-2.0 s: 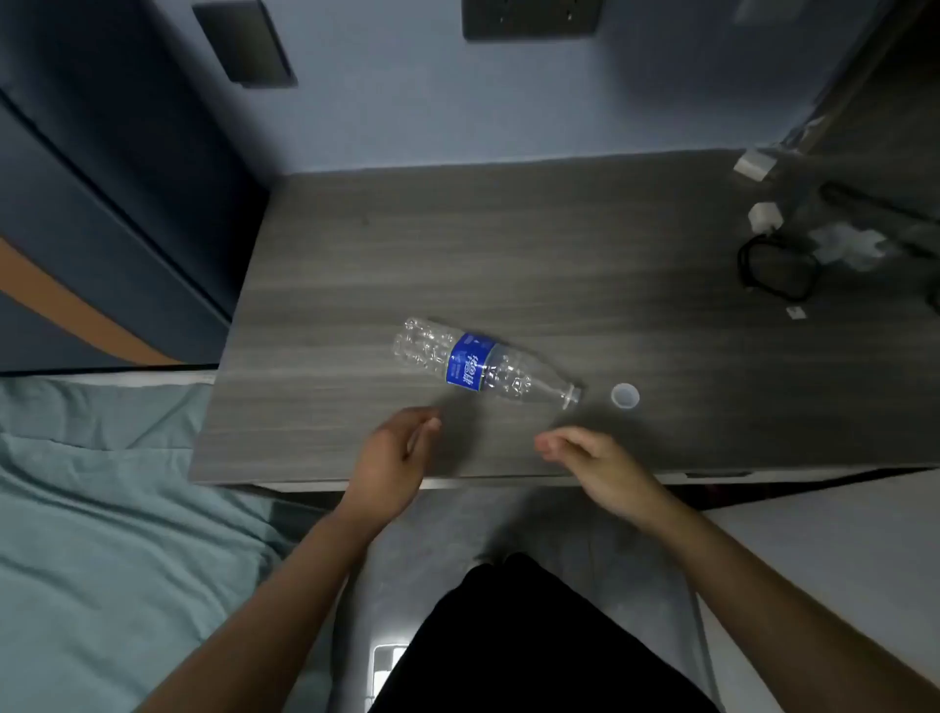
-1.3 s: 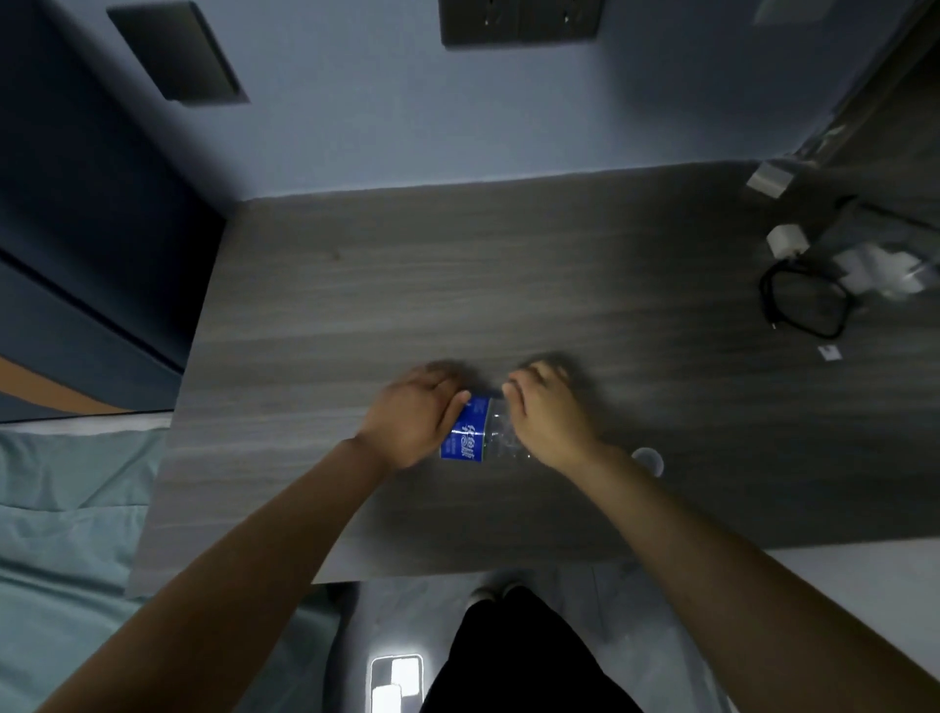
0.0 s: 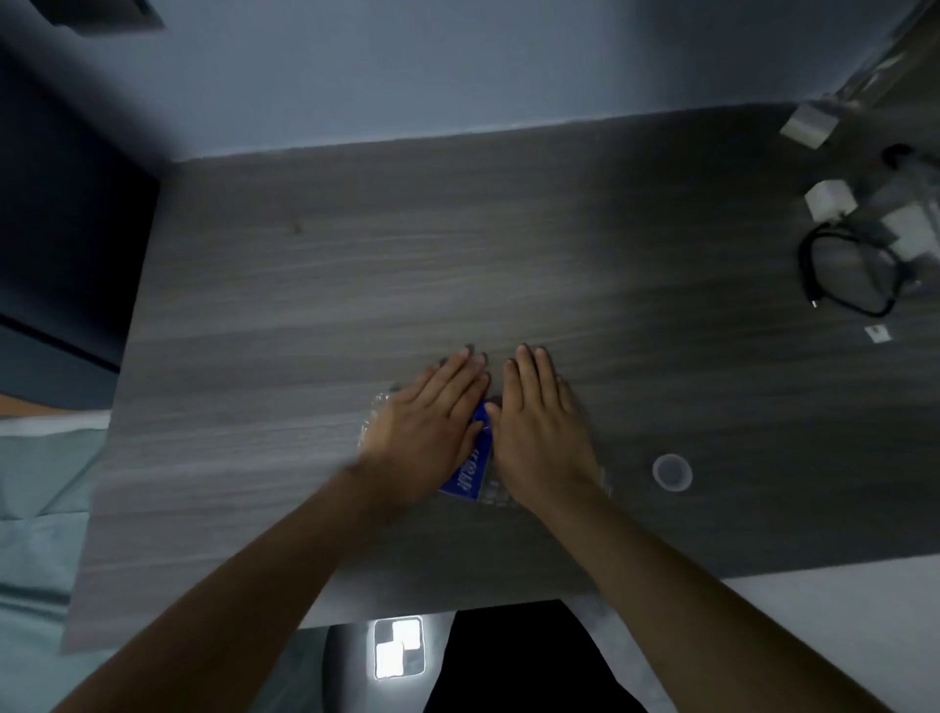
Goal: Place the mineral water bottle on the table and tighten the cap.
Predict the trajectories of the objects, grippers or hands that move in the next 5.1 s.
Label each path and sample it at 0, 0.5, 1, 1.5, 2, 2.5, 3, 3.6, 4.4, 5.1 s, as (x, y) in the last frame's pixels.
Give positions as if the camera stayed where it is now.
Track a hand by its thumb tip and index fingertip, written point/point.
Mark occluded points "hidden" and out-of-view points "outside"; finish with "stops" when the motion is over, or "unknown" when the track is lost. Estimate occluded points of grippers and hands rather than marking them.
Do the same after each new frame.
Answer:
clear plastic water bottle with blue label: (479, 457) (479, 470) (478, 472) (480, 480) (470, 488) (470, 496) (470, 503) (472, 509) (479, 511) (466, 511)
white bottle cap: (671, 472) (671, 472) (661, 473) (650, 474) (625, 480) (633, 497) (629, 500) (635, 510) (634, 507) (619, 499)
left hand: (484, 418)/(483, 364) (491, 431)/(466, 399) (481, 436)/(447, 425) (476, 440)/(448, 429) (471, 446)/(446, 430) (469, 453)/(444, 434) (468, 459)/(443, 437) (467, 465)/(445, 443) (475, 468)/(452, 449) (459, 468)/(441, 450)
right hand: (487, 400)/(513, 357) (501, 405)/(514, 365) (597, 427)/(598, 397) (631, 486)/(634, 449) (614, 511)/(612, 453) (612, 529)/(618, 476) (618, 522)/(608, 458) (626, 532)/(617, 471) (631, 515)/(619, 465) (611, 516)/(595, 482)

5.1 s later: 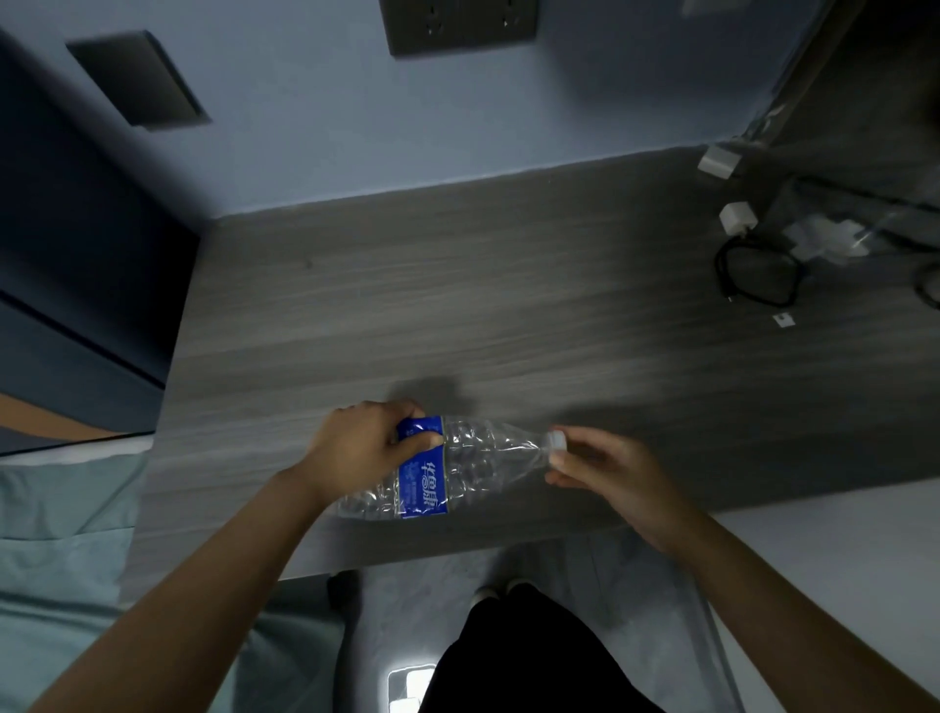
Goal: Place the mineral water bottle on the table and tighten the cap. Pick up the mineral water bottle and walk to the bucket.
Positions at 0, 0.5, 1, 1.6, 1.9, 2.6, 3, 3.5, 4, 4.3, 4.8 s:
clear plastic water bottle with blue label: (442, 466) (436, 469) (431, 464) (432, 459) (433, 462) (438, 464) (438, 462) (442, 467) (444, 530) (473, 599) (429, 638)
white bottle cap: (557, 444) (552, 457) (550, 458) (548, 445) (550, 447) (554, 450) (551, 454) (553, 446) (562, 494) (595, 580) (521, 623)
left hand: (435, 432)/(423, 422) (428, 436)/(420, 421) (429, 428)/(421, 424) (429, 425)/(423, 425) (429, 426)/(422, 423) (433, 430)/(424, 423) (430, 428)/(422, 420) (436, 441)/(427, 436) (437, 503)/(426, 500) (474, 564)/(461, 553) (429, 612)/(427, 596)
right hand: (553, 460)/(542, 437) (551, 457)/(543, 453) (549, 478)/(543, 448) (548, 460)/(540, 425) (546, 466)/(544, 430) (551, 445)/(544, 450) (546, 438)/(541, 441) (551, 449)/(542, 430) (649, 505)/(626, 501) (695, 615)/(678, 612) outside

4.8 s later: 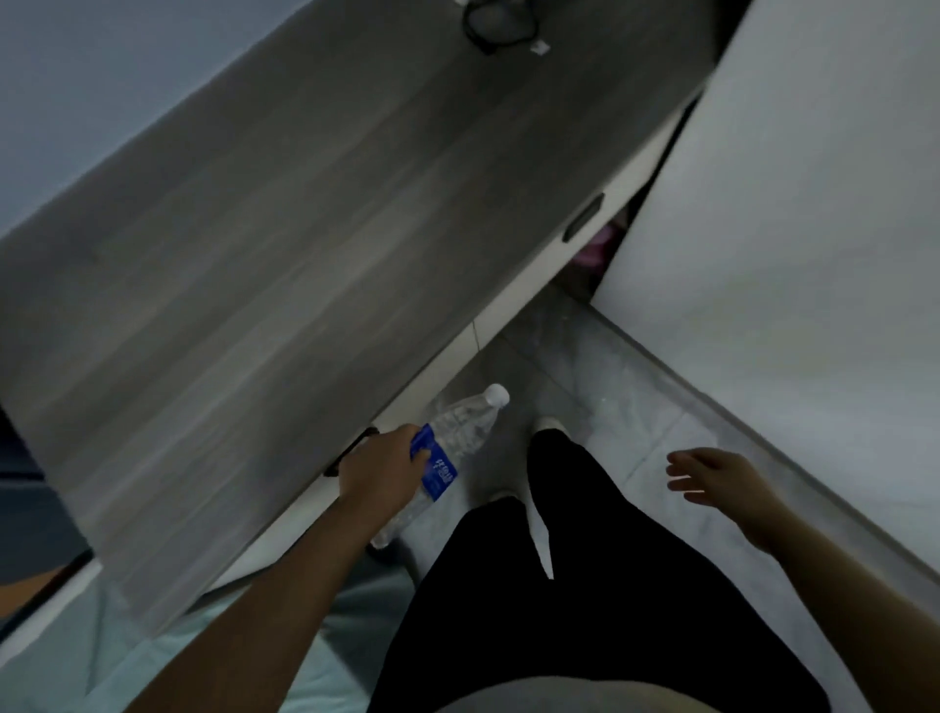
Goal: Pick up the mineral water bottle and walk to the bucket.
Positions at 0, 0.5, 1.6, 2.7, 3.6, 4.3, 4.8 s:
clear plastic water bottle with blue label: (439, 459) (523, 494) outside outside outside outside hidden
white bottle cap: (496, 395) (594, 463) outside outside outside outside hidden
left hand: (425, 440)/(418, 436) (522, 474)/(511, 474) outside outside outside outside unknown
right hand: (677, 453)/(665, 459) (840, 701)/(814, 694) outside outside outside outside unknown

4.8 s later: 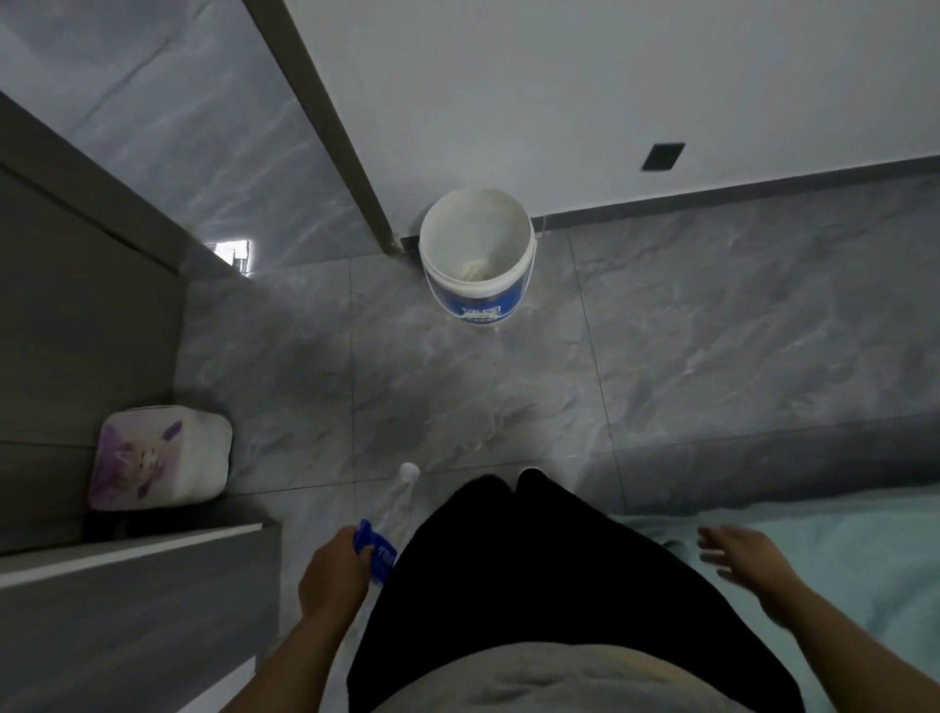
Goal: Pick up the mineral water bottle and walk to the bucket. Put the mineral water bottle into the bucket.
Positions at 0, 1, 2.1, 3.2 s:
clear plastic water bottle with blue label: (378, 542) (378, 308) (453, 240) (483, 290)
white bottle cap: (408, 472) (408, 265) (480, 216) hidden
left hand: (363, 545)/(366, 549) (367, 305)/(366, 311) (449, 234)/(443, 240) (472, 282)/(472, 285)
right hand: (712, 529)/(698, 539) (650, 352)/(648, 371) (532, 213)/(532, 218) (525, 209)/(517, 209)

